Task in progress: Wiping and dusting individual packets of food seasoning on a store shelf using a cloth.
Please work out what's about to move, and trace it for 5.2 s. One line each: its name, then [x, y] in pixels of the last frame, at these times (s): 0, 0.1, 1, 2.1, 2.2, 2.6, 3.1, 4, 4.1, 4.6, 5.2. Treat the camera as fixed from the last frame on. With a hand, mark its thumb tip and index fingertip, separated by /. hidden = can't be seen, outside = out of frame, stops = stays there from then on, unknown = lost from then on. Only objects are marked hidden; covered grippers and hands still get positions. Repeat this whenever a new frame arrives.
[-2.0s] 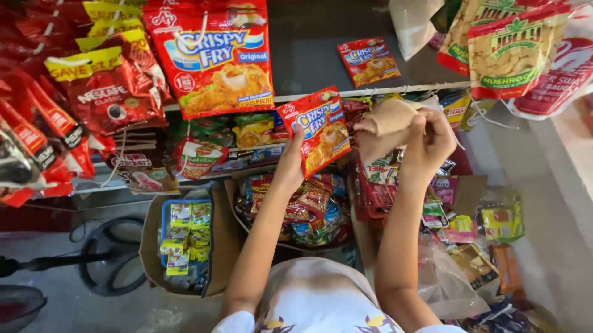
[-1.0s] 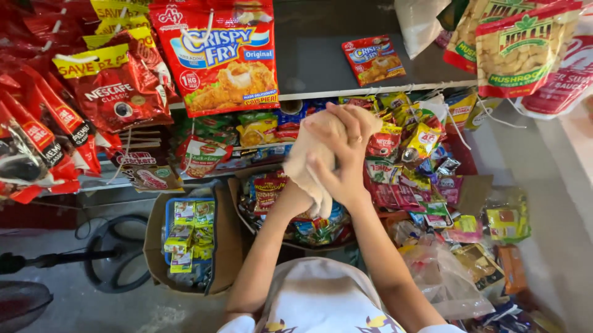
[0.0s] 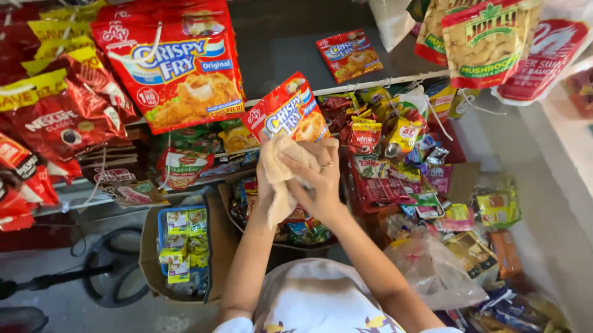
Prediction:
red Crispy Fry packet: [287, 118] [286, 119] [289, 140] [315, 141] [299, 132] [295, 130] [290, 140] [304, 120] [299, 121] [303, 135] [279, 121]
beige cloth: [287, 171] [303, 154] [322, 135] [376, 130] [380, 131] [318, 138] [310, 140] [306, 155] [308, 158] [327, 122] [352, 135]
left hand: [259, 138]/[294, 129] [261, 136]/[308, 132] [266, 145]/[294, 127] [276, 140]/[292, 133] [273, 136]/[290, 126] [277, 143]/[293, 127] [282, 148]/[299, 134] [280, 146]/[294, 130] [277, 148]/[289, 130] [300, 162]/[306, 140] [245, 141]/[271, 121]
right hand: [291, 179]/[282, 157] [308, 160]/[310, 135] [319, 138]/[327, 116] [381, 120]/[386, 113] [415, 116]/[405, 100] [314, 144]/[317, 116] [301, 142]/[302, 119] [302, 165]/[303, 144] [311, 171]/[306, 154] [318, 147]/[310, 118] [352, 148]/[349, 127]

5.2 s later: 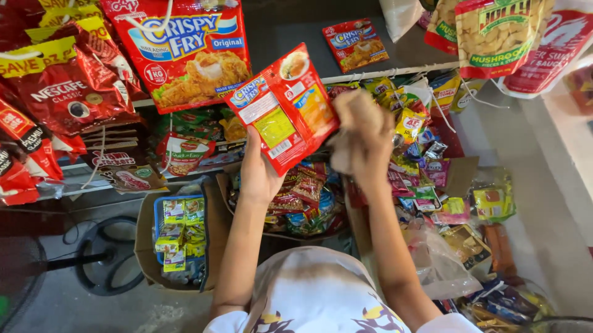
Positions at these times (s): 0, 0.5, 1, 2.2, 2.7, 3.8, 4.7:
red Crispy Fry packet: [283, 109] [295, 145] [292, 106] [305, 139] [301, 108] [321, 127] [227, 95]
beige cloth: [356, 125] [335, 118] [312, 127] [348, 153] [304, 140] [386, 86] [385, 119]
left hand: [249, 128]/[275, 109] [267, 143]/[289, 130] [274, 135]/[295, 125] [281, 133]/[283, 120] [288, 139]/[300, 130] [291, 121]/[317, 113] [173, 148]/[131, 124]
right hand: [356, 138]/[354, 117] [321, 120]/[319, 98] [292, 139]/[300, 104] [342, 126]/[336, 115] [295, 150]/[298, 120] [384, 91]/[390, 70] [262, 89]/[254, 80]

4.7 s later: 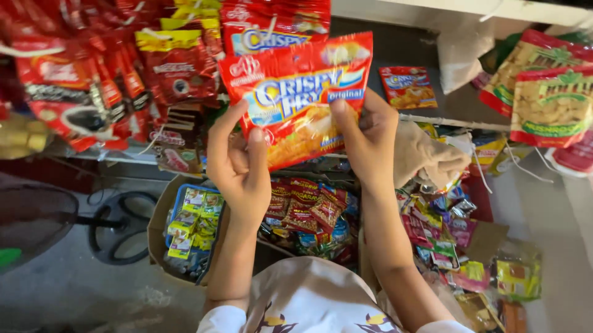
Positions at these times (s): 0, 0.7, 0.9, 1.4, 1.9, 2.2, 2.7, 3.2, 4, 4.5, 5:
red Crispy Fry packet: [296, 102] [273, 82] [276, 86] [282, 77] [275, 69] [283, 67] stops
red Crispy Fry packet: [408, 88] [408, 88] [408, 88] [408, 88] [408, 88] [408, 88] [395, 88] [400, 88] [362, 143] [362, 159] [361, 112]
beige cloth: [426, 157] [426, 157] [426, 157] [426, 157] [426, 157] [426, 157] [426, 157] [426, 157] [413, 136] [398, 167] [373, 145]
left hand: [256, 133]/[233, 105] [223, 103]/[210, 74] [232, 110]/[217, 76] [280, 103]/[268, 70] [309, 106]/[289, 68] [393, 118]/[398, 104] [389, 98]/[387, 90] [386, 92]/[381, 90] [347, 128]/[370, 118] [331, 144]/[357, 124] [341, 123]/[366, 106]
right hand: [339, 102]/[332, 93] [322, 75]/[309, 79] [318, 81]/[309, 86] [320, 92]/[324, 79] [319, 102]/[317, 80] [403, 94]/[405, 90] [394, 112]/[394, 105] [412, 107]/[425, 87] [422, 160]/[428, 155] [407, 146]/[426, 118] [352, 168]/[367, 132]

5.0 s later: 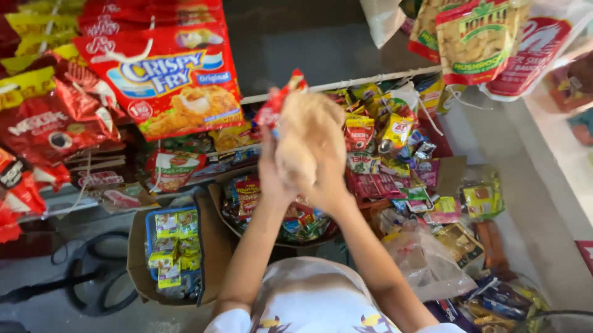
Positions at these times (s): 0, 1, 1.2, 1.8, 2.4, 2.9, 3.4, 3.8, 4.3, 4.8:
red Crispy Fry packet: [281, 111] [308, 179] [309, 173] [295, 146] [300, 151] [315, 154] [302, 151] [305, 136] [291, 135] [295, 148]
beige cloth: [309, 137] [305, 136] [306, 136] [364, 160] [322, 144] [350, 127] [379, 137] [303, 144] [290, 171] [280, 164]
left hand: [264, 129]/[286, 103] [285, 158]/[301, 141] [277, 151]/[300, 138] [263, 147]/[282, 117] [288, 159]/[304, 135] [316, 172]/[302, 138] [277, 150]/[294, 145] [288, 155]/[304, 145] [255, 150]/[291, 148] [265, 169]/[288, 156]
right hand: [290, 170]/[293, 129] [309, 135]/[347, 91] [336, 134]/[333, 124] [346, 167]/[355, 150] [324, 158]/[326, 132] [336, 144]/[339, 132] [390, 134]/[399, 121] [302, 161]/[300, 132] [298, 189]/[298, 166] [287, 180]/[284, 163]

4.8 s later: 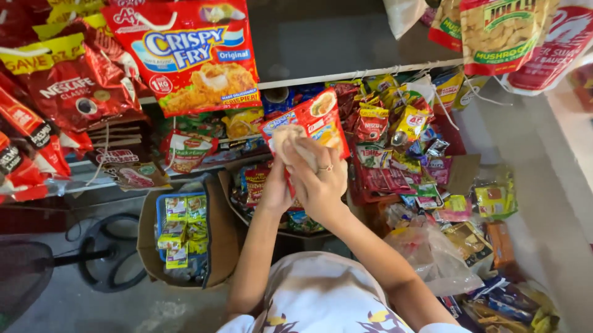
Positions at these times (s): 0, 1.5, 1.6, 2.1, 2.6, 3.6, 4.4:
red Crispy Fry packet: [308, 131] [312, 118] [309, 115] [311, 119] [321, 126] [308, 131] [323, 121]
beige cloth: [291, 148] [286, 159] [305, 155] [295, 139] [349, 131] [346, 120] [333, 122]
left hand: [276, 152]/[300, 140] [276, 131]/[301, 131] [270, 123]/[306, 115] [280, 136]/[308, 129] [337, 158]/[325, 120] [281, 131]/[313, 120] [297, 125]/[317, 120]
right hand: [299, 163]/[297, 145] [295, 182]/[290, 159] [308, 172]/[308, 156] [299, 160]/[296, 134] [342, 128]/[343, 112] [330, 136]/[324, 119] [331, 130]/[327, 121]

